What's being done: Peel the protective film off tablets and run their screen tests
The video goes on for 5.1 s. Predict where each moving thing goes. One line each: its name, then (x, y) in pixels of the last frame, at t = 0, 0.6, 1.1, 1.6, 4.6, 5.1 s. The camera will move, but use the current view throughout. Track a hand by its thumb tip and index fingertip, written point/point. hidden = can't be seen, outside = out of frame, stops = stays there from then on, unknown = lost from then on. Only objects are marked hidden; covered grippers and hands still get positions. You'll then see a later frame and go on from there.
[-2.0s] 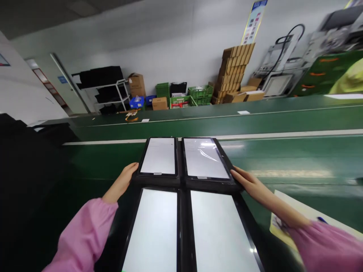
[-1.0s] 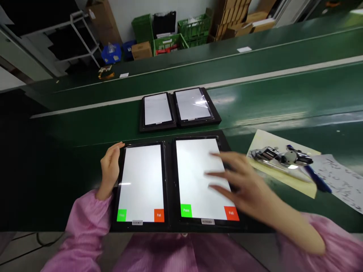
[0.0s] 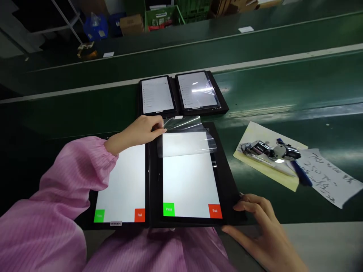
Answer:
clear protective film: (186, 138) (193, 132) (191, 131) (192, 105) (191, 165) (191, 165)
clear protective film: (124, 185) (124, 185) (124, 185) (124, 185) hidden (122, 176)
left hand: (165, 127)/(161, 128) (170, 125)/(167, 126) (168, 124)/(164, 125) (153, 116)/(160, 107) unknown
right hand: (227, 220)/(234, 209) (231, 216)/(247, 221) (236, 217)/(251, 223) (241, 155)/(228, 141) unknown

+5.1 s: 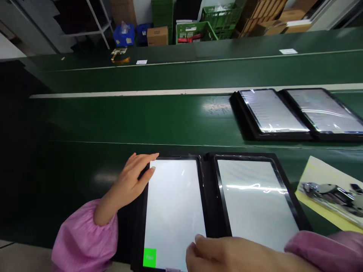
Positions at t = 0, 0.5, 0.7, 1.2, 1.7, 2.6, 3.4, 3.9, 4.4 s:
clear protective film: (173, 213) (176, 203) (174, 180) (184, 128) (181, 141) (173, 188) (175, 216) stops
left hand: (150, 169)/(158, 160) (141, 172)/(147, 164) (141, 173)/(147, 163) (142, 171)/(147, 160) (142, 171)/(147, 159) (139, 175)/(144, 164) (138, 254)/(130, 212) (144, 222)/(133, 194) (136, 167)/(131, 153)

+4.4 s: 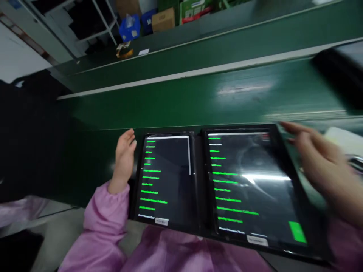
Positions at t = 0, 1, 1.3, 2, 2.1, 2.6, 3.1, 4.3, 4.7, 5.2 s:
black tray with two tablets: (203, 185) (203, 183) (203, 182) (202, 184) (201, 184) (199, 184) (196, 186) stops
left hand: (133, 143)/(131, 134) (149, 132)/(151, 131) (145, 130)/(151, 134) (145, 131)/(150, 136) (146, 132)/(151, 136) (138, 185)/(133, 163) (136, 201)/(131, 177) (149, 149)/(156, 144) (150, 151)/(156, 145) (132, 149)/(135, 144)
right hand: (294, 138)/(272, 130) (275, 123)/(256, 131) (272, 124)/(255, 129) (279, 123)/(261, 133) (279, 125)/(261, 134) (294, 195)/(273, 184) (258, 236)/(240, 226) (219, 146)/(210, 145) (220, 146)/(211, 146) (273, 134)/(267, 121)

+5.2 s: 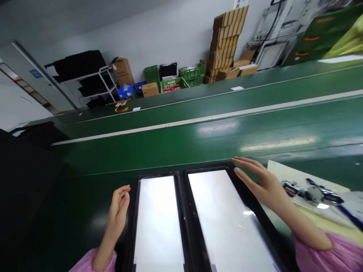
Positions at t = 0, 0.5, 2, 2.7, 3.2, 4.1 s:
black tray with two tablets: (186, 223) (192, 224) (181, 176) (229, 136) stops
left hand: (128, 191)/(129, 186) (136, 176)/(137, 167) (132, 211)/(126, 196) outside/(175, 233) (146, 247)/(143, 220) (210, 262)/(200, 263)
right hand: (231, 171)/(227, 161) (234, 178)/(229, 157) (244, 186)/(245, 178) (222, 167)/(218, 166) stops

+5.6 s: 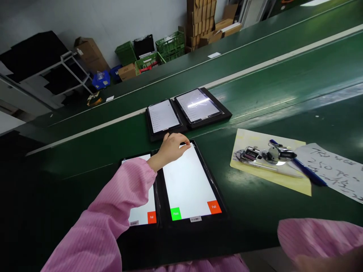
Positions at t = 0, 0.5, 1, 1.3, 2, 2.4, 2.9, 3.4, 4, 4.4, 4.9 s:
clear protective film: (188, 181) (177, 184) (163, 188) (171, 177) (178, 142) (178, 145) (177, 141) (177, 139) (179, 141) (185, 143) (190, 182)

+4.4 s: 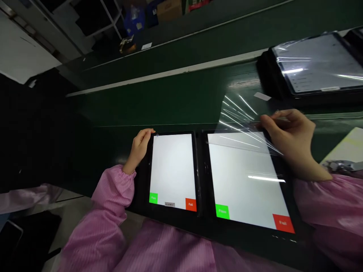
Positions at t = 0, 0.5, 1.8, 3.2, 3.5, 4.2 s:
clear protective film: (245, 125) (243, 176) stops
clear protective film: (172, 171) (172, 171) (172, 141) (172, 204) (168, 206) (156, 213)
left hand: (149, 131)/(156, 134) (150, 205)/(152, 209) (151, 124)/(149, 127) (149, 206)/(140, 203) (127, 185)/(126, 186) (158, 120)/(156, 126)
right hand: (254, 115)/(276, 120) (257, 227)/(237, 198) (196, 222)/(193, 205) unknown

